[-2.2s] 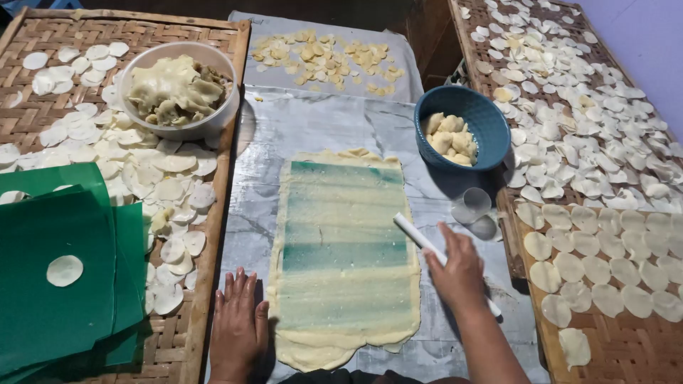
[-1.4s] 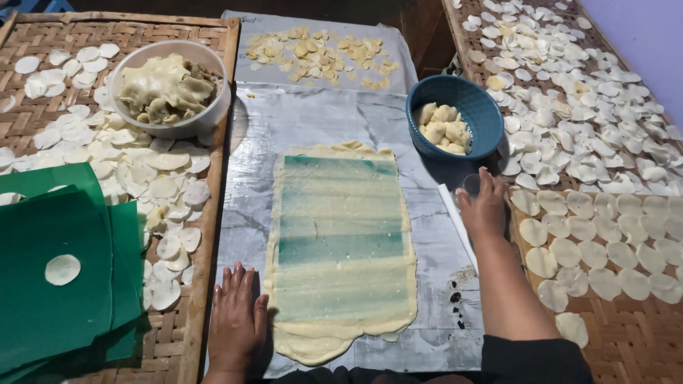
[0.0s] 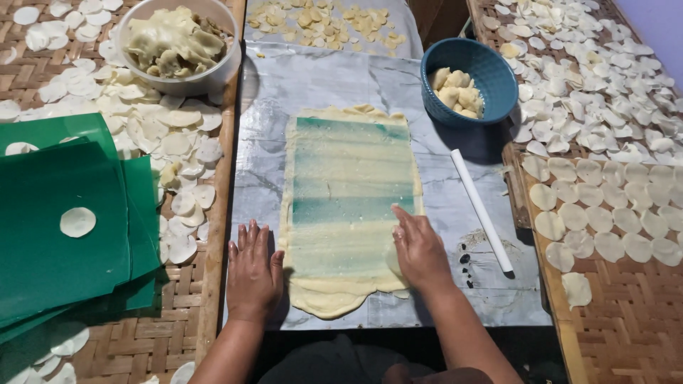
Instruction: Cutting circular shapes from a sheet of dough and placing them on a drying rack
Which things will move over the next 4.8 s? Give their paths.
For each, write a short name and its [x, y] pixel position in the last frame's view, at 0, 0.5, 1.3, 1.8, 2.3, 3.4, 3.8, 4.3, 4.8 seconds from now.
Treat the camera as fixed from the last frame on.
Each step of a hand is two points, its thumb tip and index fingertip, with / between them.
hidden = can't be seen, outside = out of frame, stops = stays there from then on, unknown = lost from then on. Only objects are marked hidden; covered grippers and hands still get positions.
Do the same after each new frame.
clear plastic cup cutter: [399, 257] [394, 249] [414, 237] [406, 216] [399, 219] [401, 189] [402, 189] [411, 152] [403, 160]
right hand: [397, 230]/[394, 208] [395, 233]/[394, 212] [401, 240]/[414, 191] [393, 232]/[397, 182] [385, 223]/[386, 199] [387, 191]/[392, 172] [390, 189]/[392, 175] [400, 154]/[405, 137] [391, 160]/[396, 143]

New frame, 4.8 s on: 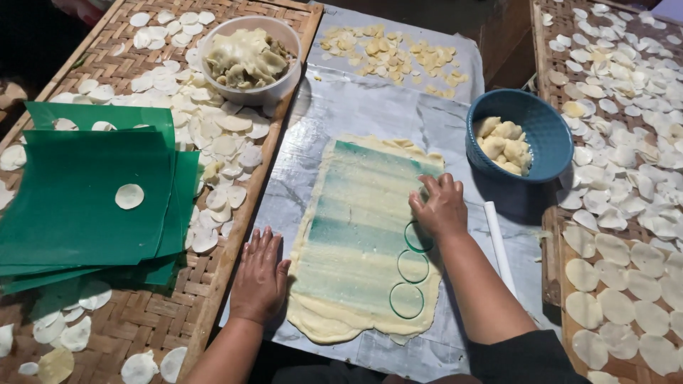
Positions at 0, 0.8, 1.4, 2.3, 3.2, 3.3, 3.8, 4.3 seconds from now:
clear plastic cup cutter: [426, 197] [436, 175] [429, 171] [396, 304] [368, 295] [367, 296] [392, 268] [382, 260]
right hand: [413, 195]/[421, 179] [427, 175]/[433, 160] [420, 165]/[427, 149] [370, 312]/[381, 267] [351, 294]/[364, 279] [353, 298]/[365, 282] [379, 268]/[387, 253] [366, 263]/[374, 243]

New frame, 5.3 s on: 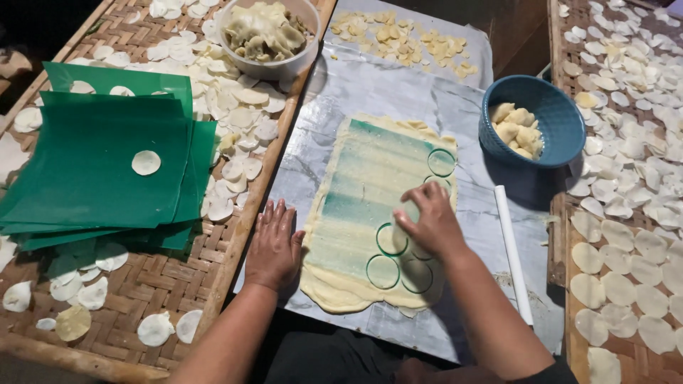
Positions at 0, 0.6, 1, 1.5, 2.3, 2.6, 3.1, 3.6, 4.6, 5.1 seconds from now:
clear plastic cup cutter: [410, 212] [404, 203] [403, 207] [422, 169] [411, 178] [410, 177] [421, 142] [415, 149] [363, 271] [353, 264]
right hand: [398, 215]/[405, 202] [391, 205]/[400, 193] [390, 208]/[401, 199] [408, 173]/[418, 162] [397, 180]/[408, 171] [399, 178]/[407, 169] [410, 143]/[418, 136] [406, 149]/[414, 143] [349, 270]/[351, 246] [340, 266]/[346, 244]

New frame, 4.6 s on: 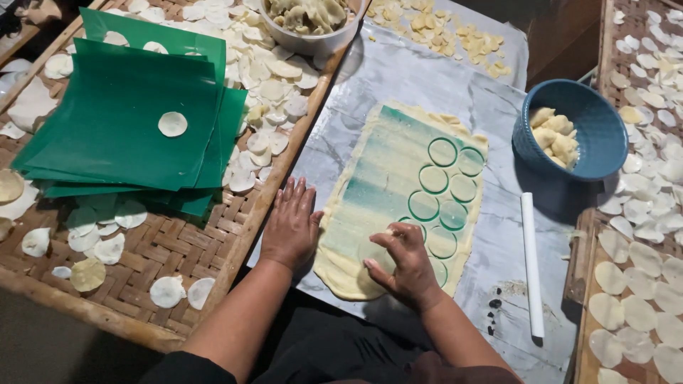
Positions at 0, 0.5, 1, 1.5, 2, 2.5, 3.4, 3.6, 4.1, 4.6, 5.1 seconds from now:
clear plastic cup cutter: [380, 263] [370, 255] [361, 247] [360, 246] [391, 210] [379, 214] [405, 185] [399, 185] [395, 186] [393, 186] [408, 153]
right hand: [366, 261]/[371, 236] [356, 255]/[365, 234] [346, 245]/[359, 234] [347, 247]/[359, 235] [374, 211]/[382, 199] [363, 216]/[376, 204] [392, 187]/[403, 174] [384, 186]/[395, 175] [383, 186]/[394, 178] [380, 190]/[391, 182] [396, 156]/[403, 147]

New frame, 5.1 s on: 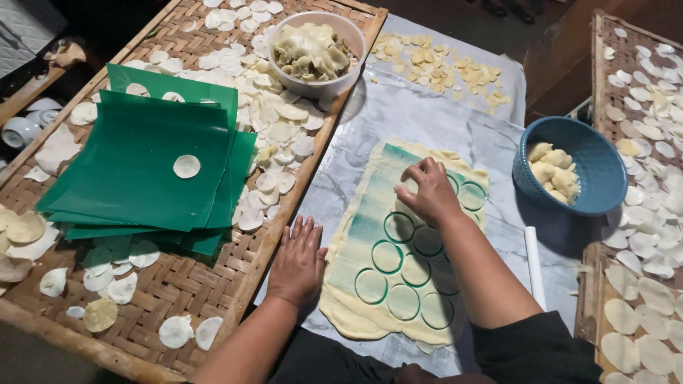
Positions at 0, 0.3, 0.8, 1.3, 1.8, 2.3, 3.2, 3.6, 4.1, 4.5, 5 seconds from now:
clear plastic cup cutter: [410, 188] [406, 195] [407, 193] [422, 162] [420, 166] [387, 210] [345, 257] [344, 251] [375, 210] [364, 223] [365, 226]
right hand: [398, 191]/[405, 181] [393, 194]/[403, 186] [396, 195]/[403, 187] [411, 165]/[417, 159] [410, 165]/[417, 164] [370, 211]/[375, 197] [331, 258]/[339, 246] [331, 253]/[341, 245] [359, 211]/[364, 204] [352, 227]/[359, 217] [350, 225]/[361, 218]

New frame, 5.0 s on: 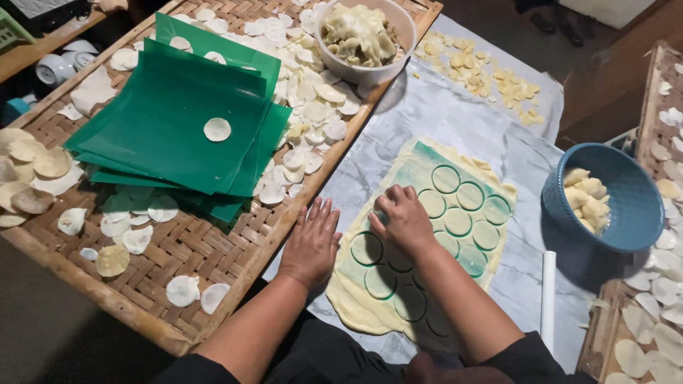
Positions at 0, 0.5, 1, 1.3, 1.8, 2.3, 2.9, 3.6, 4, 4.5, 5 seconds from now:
clear plastic cup cutter: [383, 217] [409, 179] [401, 182] [400, 181] [418, 156] [418, 157] [497, 323] [530, 344] [537, 352] stops
left hand: [342, 234]/[337, 210] [342, 233]/[337, 209] [343, 234]/[338, 209] [344, 234]/[338, 209] [339, 235]/[337, 208] [339, 238]/[336, 212] [333, 242]/[331, 216] [331, 242]/[329, 216] [327, 243]/[326, 217] stops
right hand: [368, 213]/[381, 208] [397, 181]/[403, 174] [387, 181]/[397, 176] [388, 183]/[397, 178] [407, 157]/[414, 152] [407, 157]/[414, 151] [500, 315]/[507, 300] [546, 326]/[576, 309] [504, 361]/[510, 350] [407, 361]/[419, 347] [406, 349]/[415, 350]

